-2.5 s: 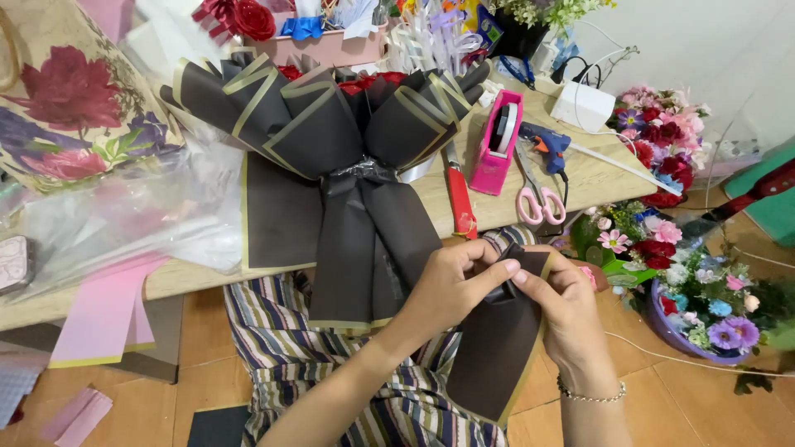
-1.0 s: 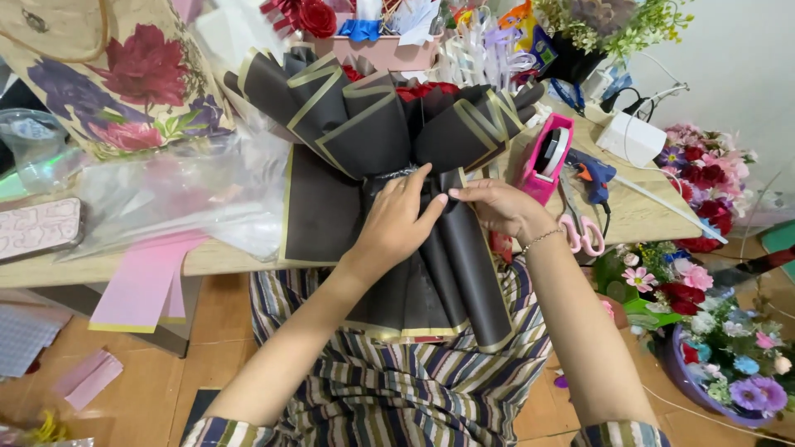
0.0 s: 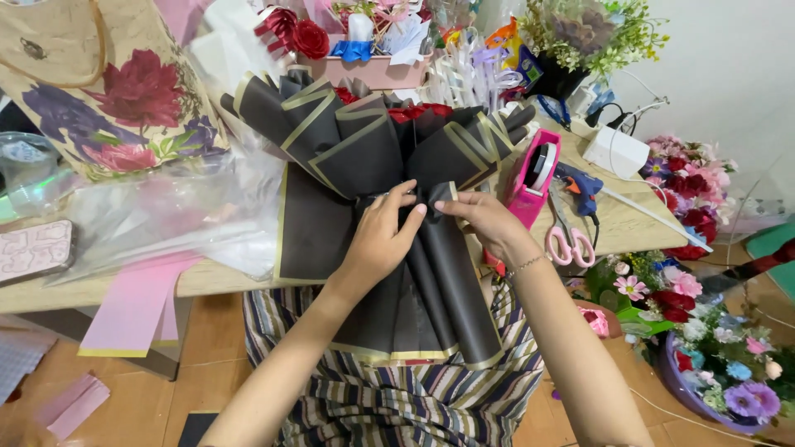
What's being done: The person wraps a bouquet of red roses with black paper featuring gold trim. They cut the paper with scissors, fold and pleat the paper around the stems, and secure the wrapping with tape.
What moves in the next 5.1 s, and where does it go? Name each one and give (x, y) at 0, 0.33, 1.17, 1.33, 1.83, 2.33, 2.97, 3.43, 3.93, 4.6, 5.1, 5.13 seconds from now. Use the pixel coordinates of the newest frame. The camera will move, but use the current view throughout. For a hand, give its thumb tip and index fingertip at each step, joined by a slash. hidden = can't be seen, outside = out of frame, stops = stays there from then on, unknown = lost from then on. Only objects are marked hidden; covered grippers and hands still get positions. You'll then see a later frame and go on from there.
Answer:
black paper sheet with gold trim: (460, 273) (470, 293) (495, 342) (484, 346) (462, 335) (549, 253) (486, 209) (459, 156) (467, 162) (460, 170) (449, 127) (446, 130)
black paper sheet with gold trim: (316, 226) (316, 226) (317, 228) (317, 227) (328, 237) (484, 320) (466, 231) (450, 178) (454, 177) (451, 179) (442, 137) (440, 138)
left hand: (423, 208)/(416, 185) (467, 235)/(467, 217) (284, 247)/(256, 284) (296, 242)/(265, 274) (369, 286)/(350, 301) (516, 435)/(482, 437) (453, 189)/(466, 151) (434, 103)/(437, 103) (444, 99)/(453, 112) (440, 133)/(447, 144) (427, 89)/(435, 98) (423, 90)/(431, 99)
right hand: (434, 205)/(433, 207) (475, 214)/(471, 199) (556, 286)/(564, 251) (543, 296)/(543, 280) (516, 300)/(513, 291) (549, 321)/(552, 281) (519, 206)/(544, 141) (500, 167)/(492, 162) (510, 176)/(507, 161) (483, 185)/(497, 162) (466, 165)/(470, 148) (463, 166)/(467, 149)

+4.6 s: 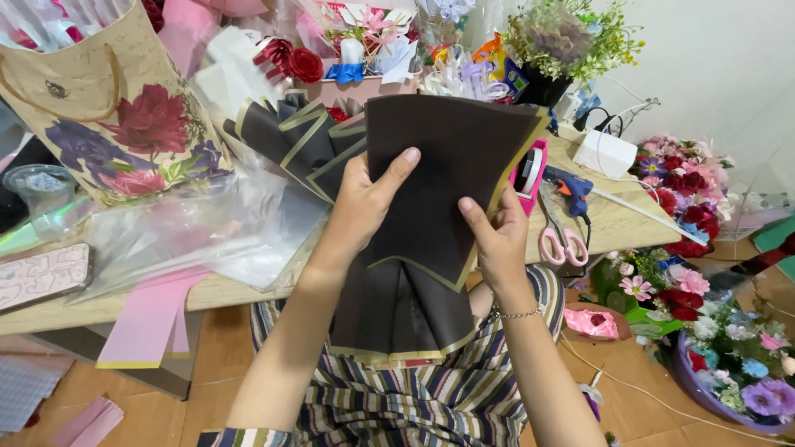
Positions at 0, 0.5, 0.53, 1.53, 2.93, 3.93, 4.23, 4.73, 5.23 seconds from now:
black paper sheet with gold trim: (441, 180) (428, 141) (426, 143) (419, 144) (381, 283) (402, 290) (403, 289) (399, 289) (411, 310)
black paper sheet with gold trim: (437, 189) (426, 150) (424, 151) (415, 151) (379, 285) (400, 293) (401, 291) (397, 291) (409, 312)
pink-handled scissors: (559, 233) (559, 233) (559, 233) (559, 233) (586, 291) (534, 348) (532, 345) (529, 337) (532, 344)
left hand: (417, 147)/(425, 156) (402, 108)/(411, 115) (399, 109)/(407, 116) (397, 115)/(402, 128) (401, 233)/(375, 242) (434, 245)/(390, 225) (434, 242)/(394, 236) (429, 242)/(401, 248) (444, 263)/(421, 266)
right hand: (466, 193)/(478, 171) (449, 175)/(452, 159) (447, 176)/(449, 160) (442, 196)/(438, 188) (579, 315)/(570, 302) (536, 386)/(519, 339) (536, 387)/(525, 340) (526, 382)/(525, 339) (522, 382)/(522, 334)

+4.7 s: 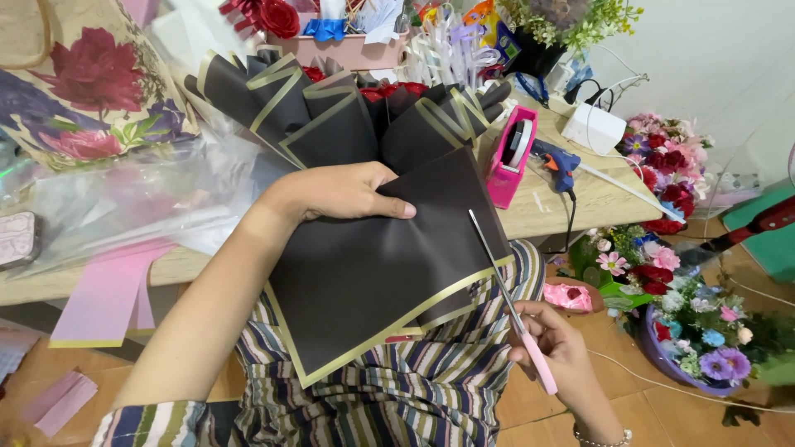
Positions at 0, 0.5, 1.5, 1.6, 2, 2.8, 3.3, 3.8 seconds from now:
black paper sheet with gold trim: (383, 261) (395, 283) (395, 302) (395, 306) (393, 315) (393, 313) (367, 278) (334, 222)
black paper sheet with gold trim: (380, 263) (393, 285) (392, 304) (392, 308) (390, 316) (390, 313) (367, 277) (332, 221)
pink-handled scissors: (513, 310) (517, 316) (512, 310) (511, 308) (508, 304) (506, 303) (548, 244) (525, 186)
narrow black paper strip: hidden (502, 236) (498, 236) (500, 246) (502, 252) (497, 248) hidden hidden
left hand: (415, 211)/(385, 218) (431, 234)/(406, 237) (438, 254)/(424, 260) (439, 259)/(425, 265) (440, 270)/(428, 274) (440, 268)/(424, 270) (380, 218)/(383, 220) (315, 170)/(317, 175)
right hand: (509, 355)/(509, 312) (506, 355)/(507, 307) (502, 347)/(528, 266) (500, 347)/(548, 254) (501, 342)/(521, 259) (498, 344)/(505, 294) (532, 249)/(549, 233) (509, 207)/(533, 196)

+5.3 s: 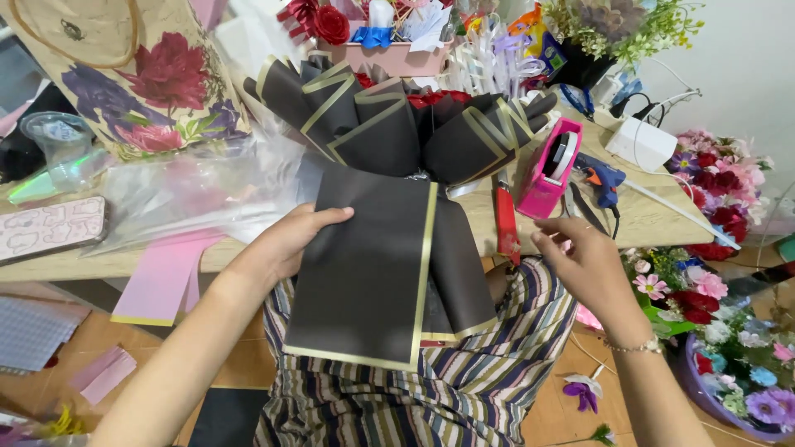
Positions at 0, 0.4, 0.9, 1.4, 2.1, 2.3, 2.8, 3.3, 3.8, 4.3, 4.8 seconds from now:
black paper sheet with gold trim: (366, 267) (402, 262) (509, 289) (584, 311) (569, 319) (563, 312) (538, 333) (514, 346) (515, 359) (511, 386) (526, 385)
black paper sheet with gold trim: (366, 267) (400, 262) (305, 221) (288, 194) (289, 210) stops
left hand: (355, 208)/(356, 211) (402, 215)/(409, 217) (258, 190)/(259, 176) (248, 175)/(245, 157) (385, 238)/(415, 236) (480, 333)/(499, 284) (543, 381)/(491, 255) (519, 342)/(520, 323) (523, 350)/(526, 338) (532, 344)/(534, 344) (522, 338)/(538, 330)
right hand: (536, 240)/(535, 226) (451, 263)/(455, 234) (551, 304)/(551, 283) (626, 326)/(622, 301) (617, 331)/(613, 291) (620, 335)/(621, 291) (560, 355)/(545, 318) (522, 347)/(521, 346) (558, 339)/(553, 335) (579, 354)/(563, 345) (567, 342)/(551, 319)

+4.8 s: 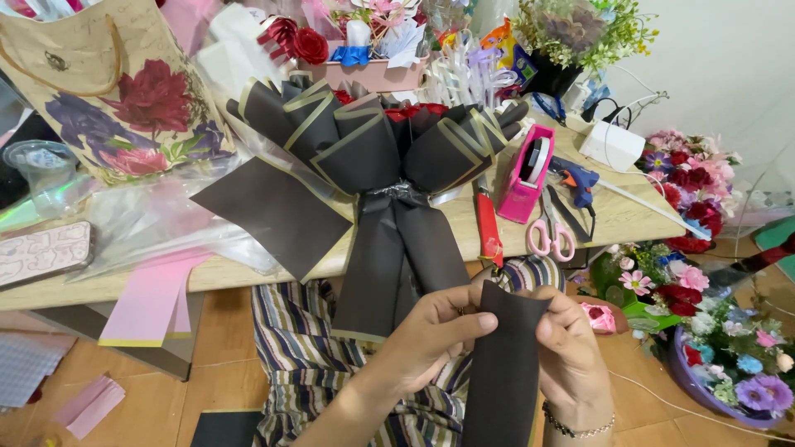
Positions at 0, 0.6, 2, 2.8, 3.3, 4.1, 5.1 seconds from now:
black paper sheet with gold trim: (503, 366) (489, 358) (491, 318) (473, 252) (472, 255) (489, 269) (480, 263)
left hand: (494, 319)/(510, 312) (483, 305)/(488, 291) (467, 247)/(462, 264) (438, 178)/(441, 191) (439, 190)/(440, 202) (450, 190)/(448, 203) (446, 185)/(445, 196)
right hand: (540, 324)/(526, 305) (530, 298)/(522, 285) (481, 255)/(483, 239) (442, 183)/(443, 187) (446, 183)/(443, 189) (464, 184)/(460, 192) (453, 194)/(448, 197)

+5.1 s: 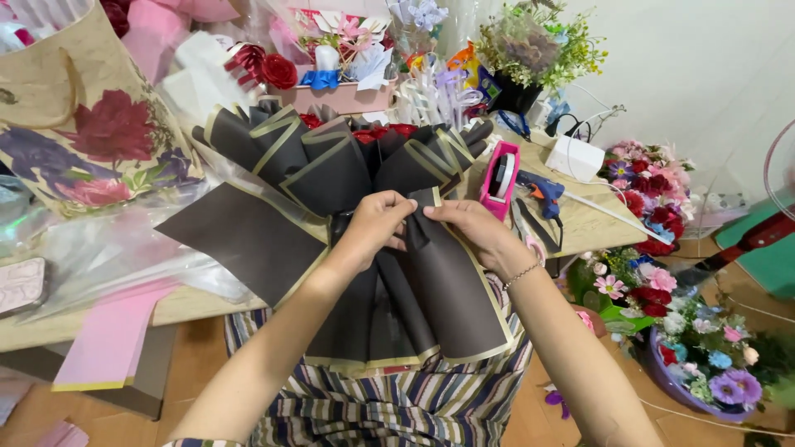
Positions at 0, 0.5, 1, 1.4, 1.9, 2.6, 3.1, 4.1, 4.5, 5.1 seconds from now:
black paper sheet with gold trim: (453, 279) (478, 170) (410, 210) (390, 243) (383, 213) (443, 228) (415, 243) (426, 252) stops
left hand: (416, 204)/(417, 215) (426, 73)/(423, 94) (382, 170)/(367, 178) (361, 214)/(351, 223) (343, 191)/(331, 210) (380, 168)/(384, 181) (374, 194)/(367, 207) (370, 196)/(363, 199) (368, 195)/(360, 198) (367, 194)/(364, 189)
right hand: (423, 213)/(419, 216) (447, 90)/(460, 106) (474, 197)/(465, 204) (450, 177)/(444, 203) (433, 191)/(421, 196) (406, 183)/(403, 196) (395, 202)/(394, 212) (389, 208)/(391, 216) stops

